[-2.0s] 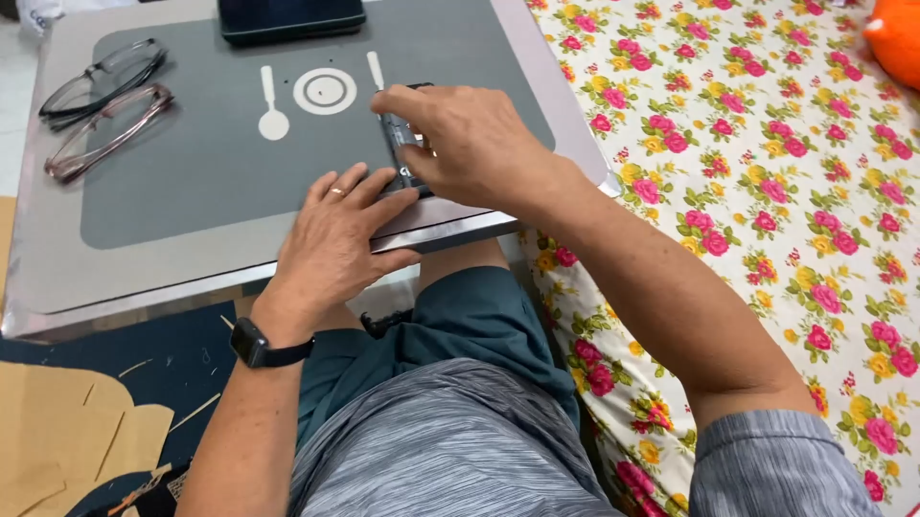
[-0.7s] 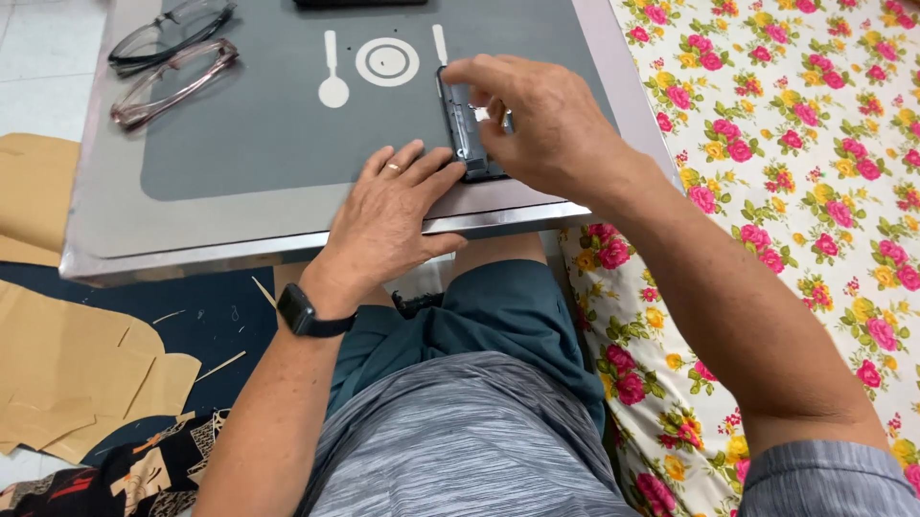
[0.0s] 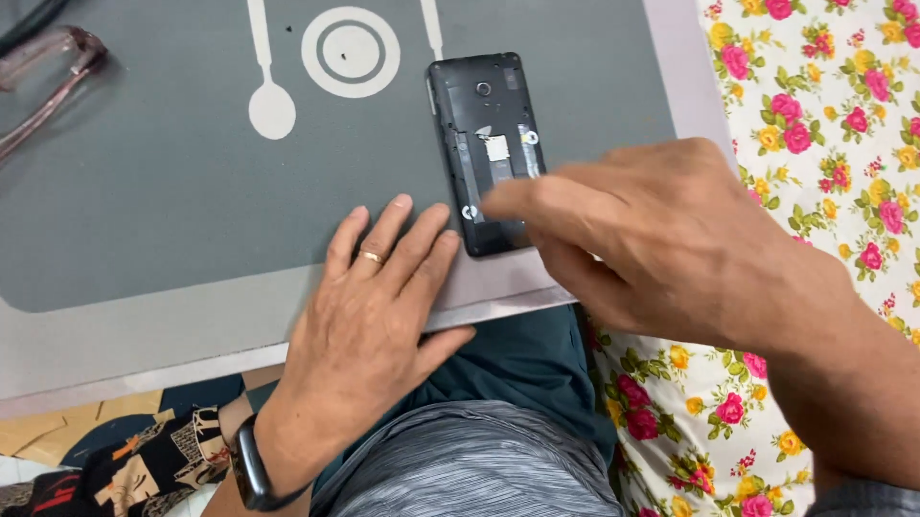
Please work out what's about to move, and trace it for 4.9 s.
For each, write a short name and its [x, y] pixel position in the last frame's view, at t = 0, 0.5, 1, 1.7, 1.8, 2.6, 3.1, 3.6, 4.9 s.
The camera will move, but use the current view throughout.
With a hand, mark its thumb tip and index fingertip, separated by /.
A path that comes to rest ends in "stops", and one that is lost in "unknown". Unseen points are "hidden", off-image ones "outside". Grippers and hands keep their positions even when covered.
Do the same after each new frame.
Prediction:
gold precision screwdriver: hidden hidden hidden [529, 236] [537, 236] [546, 230] [535, 239] [533, 225] [517, 257]
left hand: [465, 333]/[449, 236] [471, 334]/[462, 234] [465, 341]/[477, 242] [461, 338]/[476, 245] [464, 340]/[479, 246] [463, 334]/[479, 247] [492, 313]/[479, 251] [481, 301]/[484, 252] [463, 334]/[469, 250]
right hand: [546, 206]/[503, 206] [509, 214]/[499, 214] [522, 251]/[503, 213] [537, 251]/[497, 238] [538, 239]/[498, 235] [529, 253]/[496, 238] [515, 250]/[565, 265] [534, 223]/[532, 260] [523, 267]/[473, 263]

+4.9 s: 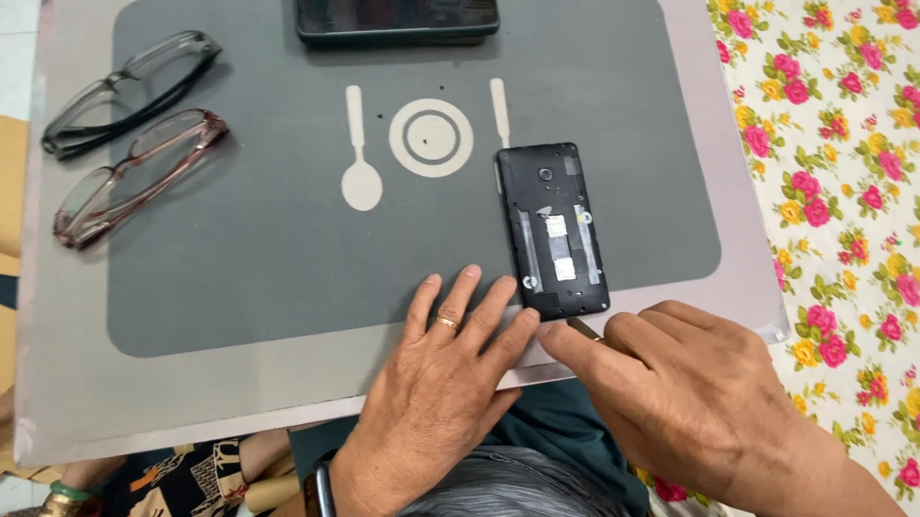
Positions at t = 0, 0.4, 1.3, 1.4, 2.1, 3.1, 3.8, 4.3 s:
gold precision screwdriver: [589, 333] [589, 331] [589, 325] [590, 322] [600, 329] [621, 319] [623, 319] [589, 301]
right hand: [595, 343]/[548, 335] [590, 316]/[561, 305] [592, 290]/[564, 284] [587, 290]/[554, 272] [589, 299]/[577, 275] [622, 334]/[563, 308] [615, 331]/[577, 312] [596, 336]/[585, 308]

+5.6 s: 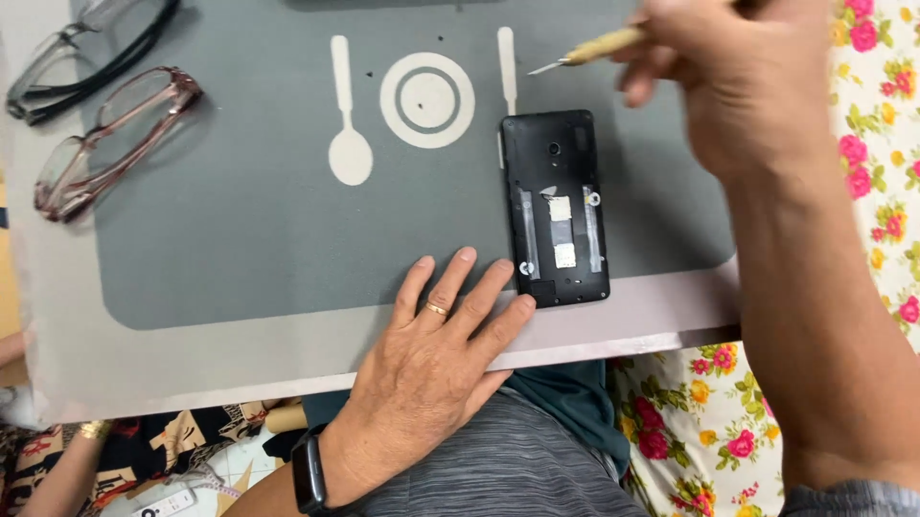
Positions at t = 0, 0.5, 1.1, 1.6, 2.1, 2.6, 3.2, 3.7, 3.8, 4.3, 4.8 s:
gold precision screwdriver: [611, 43] [516, 20] [455, 20] [440, 22] [467, 34] [621, 178] [607, 177] [602, 179] [600, 180] [598, 186] [574, 197]
tiny black screw: [368, 75] [368, 75] [368, 75] [368, 75] [393, 80] [532, 211] [522, 207] [519, 206] [519, 207] hidden hidden
right hand: [637, 15]/[649, 33] outside outside outside outside [621, 136]/[629, 123] [608, 135]/[616, 127] [604, 135]/[611, 129] [603, 138]/[612, 128] [591, 152]/[600, 138] [545, 196]/[520, 141]

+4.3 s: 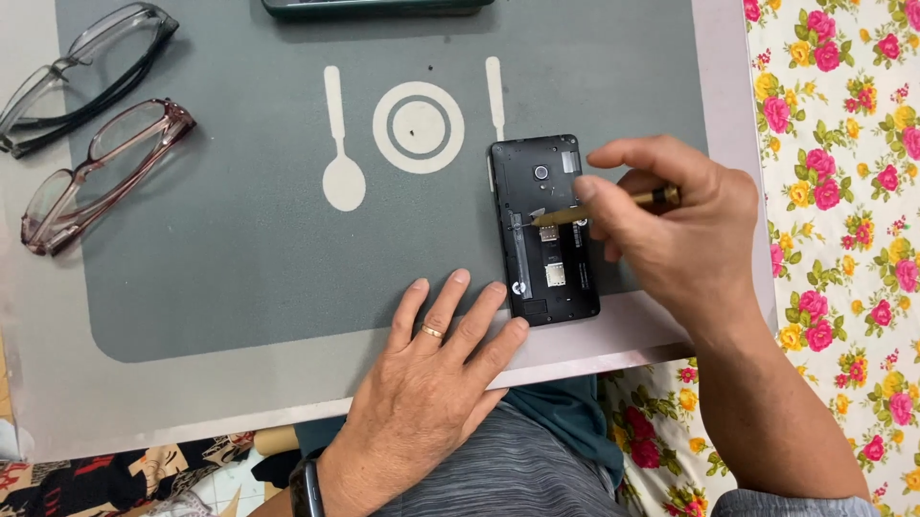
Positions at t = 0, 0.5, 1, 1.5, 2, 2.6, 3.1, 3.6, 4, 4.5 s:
gold precision screwdriver: [589, 210] [568, 224] [564, 220] [559, 216] [554, 212] hidden hidden [521, 230] [531, 227] [510, 237]
right hand: [581, 178]/[590, 165] [540, 222]/[517, 172] [498, 210]/[508, 178] [528, 213]/[473, 181] [521, 196]/[494, 161] [512, 214]/[474, 197] [494, 201]/[485, 167] [528, 219]/[457, 183] [543, 215]/[472, 172] [531, 235]/[450, 195]

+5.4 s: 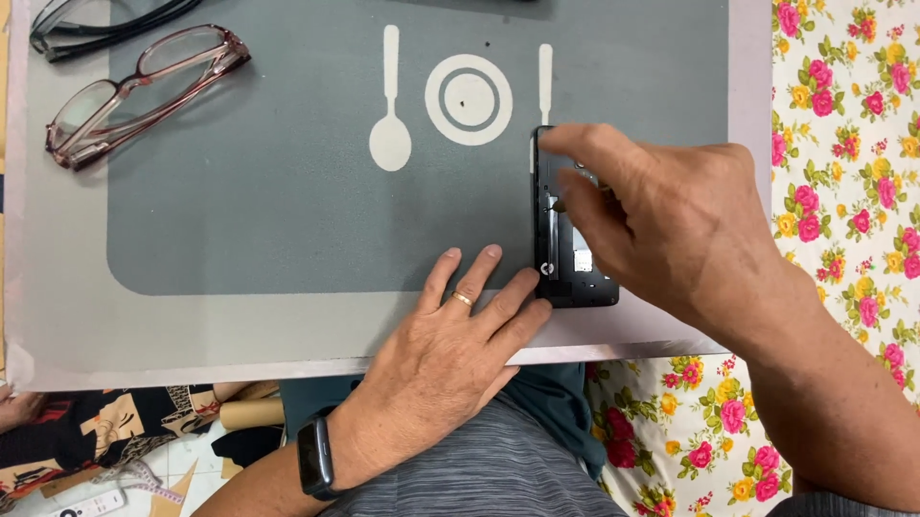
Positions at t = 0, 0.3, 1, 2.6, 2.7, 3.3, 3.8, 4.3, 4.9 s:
gold precision screwdriver: [563, 203] [568, 197] [580, 194] [607, 197] [606, 199] [598, 203] [569, 200] [582, 194] [572, 202]
right hand: [575, 166]/[552, 149] [568, 167]/[554, 115] [599, 182]/[545, 136] [594, 189]/[578, 152] [595, 198]/[579, 157] [608, 192]/[557, 134] [565, 176]/[556, 139] [589, 183]/[527, 142] [580, 172]/[564, 142]

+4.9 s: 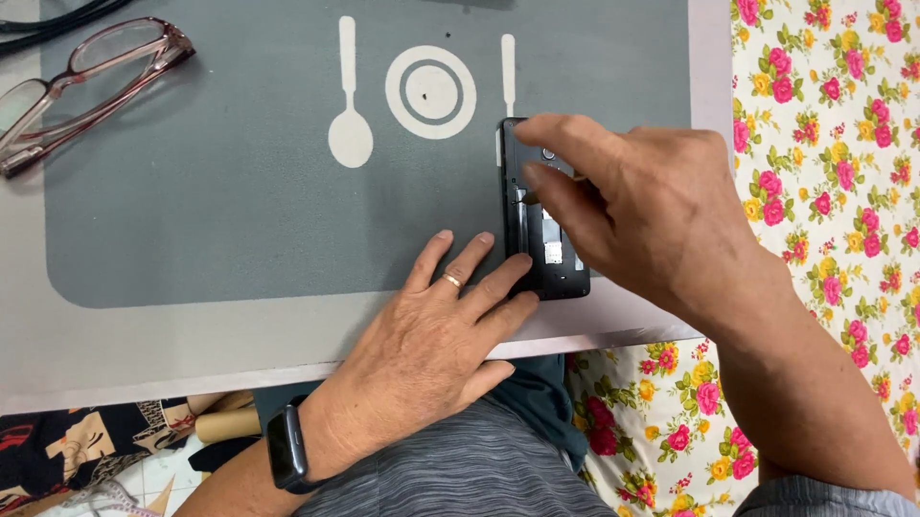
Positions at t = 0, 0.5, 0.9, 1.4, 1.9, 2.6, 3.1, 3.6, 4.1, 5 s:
gold precision screwdriver: [535, 195] [558, 193] [545, 194] [533, 199] [554, 189] hidden hidden hidden [541, 189] [550, 193]
left hand: [509, 370]/[529, 299] [505, 376]/[530, 273] [506, 379]/[534, 275] [495, 373]/[533, 281] [499, 366]/[531, 283] [491, 368]/[536, 280] [493, 371]/[528, 287] [495, 368]/[530, 286] [498, 364]/[527, 281] [510, 366]/[512, 257]
right hand: [541, 165]/[523, 134] [569, 181]/[522, 133] [563, 177]/[523, 134] [538, 173]/[518, 144] [552, 172]/[513, 130] [543, 198]/[491, 141] [537, 178]/[505, 140] [547, 161]/[538, 132] [559, 168]/[519, 122] [576, 166]/[545, 135]

